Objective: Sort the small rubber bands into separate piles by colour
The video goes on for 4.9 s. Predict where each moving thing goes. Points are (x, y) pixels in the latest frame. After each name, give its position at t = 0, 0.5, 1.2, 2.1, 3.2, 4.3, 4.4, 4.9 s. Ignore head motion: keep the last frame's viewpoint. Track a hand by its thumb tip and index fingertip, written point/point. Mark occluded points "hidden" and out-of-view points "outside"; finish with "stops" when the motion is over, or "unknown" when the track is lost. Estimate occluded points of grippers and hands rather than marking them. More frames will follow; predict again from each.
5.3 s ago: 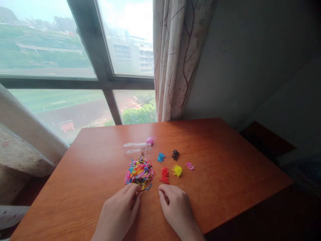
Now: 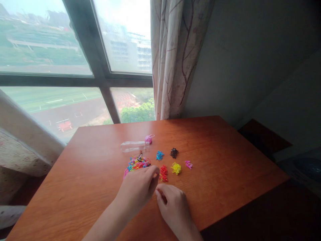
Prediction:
yellow rubber band: (159, 176) (177, 166) hidden hidden hidden hidden hidden hidden
blue rubber band: (148, 186) (148, 186) (148, 186) (161, 162) hidden hidden hidden hidden
left hand: (154, 176)/(156, 179) (174, 168)/(175, 168) (140, 186)/(141, 190) (140, 193)/(142, 197) (131, 186)/(135, 174) (132, 190)/(140, 178) (133, 191)/(141, 179) (134, 191)/(139, 184)
right hand: (161, 192)/(159, 198) (160, 192)/(157, 195) (159, 193)/(157, 198) (166, 166)/(164, 168) (156, 191)/(153, 198) (151, 189)/(146, 181) (152, 188)/(147, 182) (155, 189)/(150, 186)

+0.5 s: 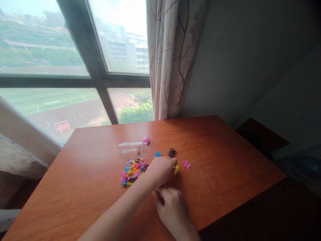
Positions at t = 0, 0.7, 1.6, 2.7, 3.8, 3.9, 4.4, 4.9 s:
blue rubber band: (145, 188) (145, 188) (159, 163) hidden hidden hidden hidden hidden
left hand: (172, 168)/(173, 169) (137, 188)/(139, 191) (137, 194)/(139, 198) (129, 187)/(133, 175) (130, 192)/(137, 179) (131, 192)/(138, 181) (131, 193)/(137, 186) (135, 196)/(137, 195)
right hand: (158, 193)/(155, 196) (156, 194)/(154, 199) (164, 167)/(162, 169) (154, 192)/(151, 199) (149, 190)/(144, 182) (150, 190)/(145, 183) (153, 191)/(148, 187) (151, 189)/(147, 187)

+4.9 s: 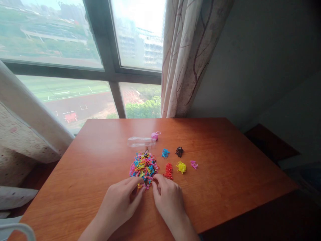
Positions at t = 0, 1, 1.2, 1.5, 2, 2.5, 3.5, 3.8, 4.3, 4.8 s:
pale pink rubber band: hidden (146, 184) (145, 184) (146, 181) (175, 170) (196, 165) (193, 166) stops
right hand: (158, 183)/(153, 181) (150, 191)/(145, 187) (150, 189)/(145, 190) (151, 183)/(148, 184) (179, 173)/(176, 175) (198, 166)/(198, 167) (196, 170)/(192, 167) (173, 180)/(166, 178) (160, 190)/(155, 192) (160, 190)/(154, 192)

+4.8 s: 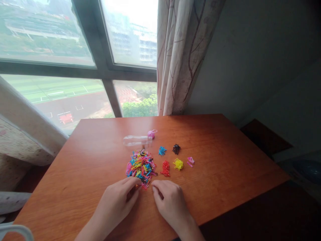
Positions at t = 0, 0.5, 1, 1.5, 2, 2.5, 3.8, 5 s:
red rubber band: (140, 184) (144, 178) (165, 165) hidden hidden hidden hidden hidden
pink rubber band: hidden hidden hidden (146, 186) (146, 186) (144, 186) (191, 164) hidden
left hand: (136, 188)/(140, 189) (142, 180)/(143, 181) (160, 168)/(161, 171) (145, 174)/(147, 175) (135, 191)/(139, 188) stops
right hand: (158, 188)/(151, 190) (157, 189)/(152, 192) (157, 190)/(155, 195) (156, 190)/(152, 193) (154, 188)/(151, 192) (151, 188)/(148, 190) (194, 167)/(193, 169) (155, 189)/(154, 195)

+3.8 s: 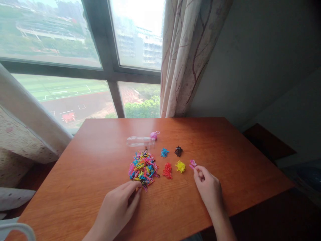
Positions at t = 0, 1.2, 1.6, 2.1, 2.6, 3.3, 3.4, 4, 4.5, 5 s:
black rubber band: hidden hidden hidden hidden hidden (139, 186) (140, 185) (174, 150) (177, 147) hidden
left hand: (138, 191)/(142, 189) (139, 190)/(143, 187) (139, 188)/(143, 182) (138, 189)/(141, 189) (138, 190)/(141, 189) (136, 189)/(140, 185) (136, 189)/(140, 185) (171, 152)/(170, 155) (174, 151)/(172, 149) (144, 170)/(144, 172)
right hand: (196, 170)/(195, 172) (157, 191)/(155, 197) (154, 194)/(152, 199) (154, 194)/(151, 197) (154, 194)/(151, 198) (154, 194)/(152, 197) (154, 193)/(151, 198) (153, 194)/(150, 196) (154, 195)/(151, 197) (151, 193)/(149, 194)

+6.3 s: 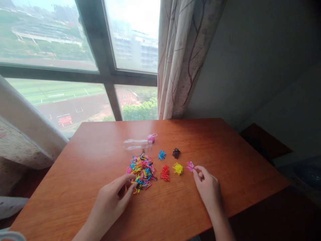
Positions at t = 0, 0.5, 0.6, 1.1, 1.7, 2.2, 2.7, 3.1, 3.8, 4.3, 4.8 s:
red rubber band: hidden hidden hidden (147, 188) (148, 178) (163, 168) hidden hidden hidden hidden hidden
black rubber band: (155, 179) (155, 179) (155, 179) (155, 179) (155, 179) (155, 179) (155, 179) (153, 181) (152, 183) (169, 166) (179, 151)
left hand: (133, 185)/(136, 180) (135, 189)/(141, 183) (136, 190)/(142, 187) (142, 190)/(145, 192) (146, 181)/(148, 182) (158, 172)/(160, 173) (134, 183)/(133, 186) (127, 188)/(129, 185) (129, 189)/(133, 187) (130, 190)/(134, 188) (130, 190)/(135, 189)
right hand: (195, 170)/(194, 171) (173, 183)/(171, 186) (166, 187)/(163, 190) (157, 193)/(156, 200) (157, 195)/(156, 200) (160, 198)/(157, 201) (159, 189)/(156, 179) (159, 185)/(155, 184) (157, 185)/(154, 187) (173, 168)/(172, 171) (183, 150)/(181, 152)

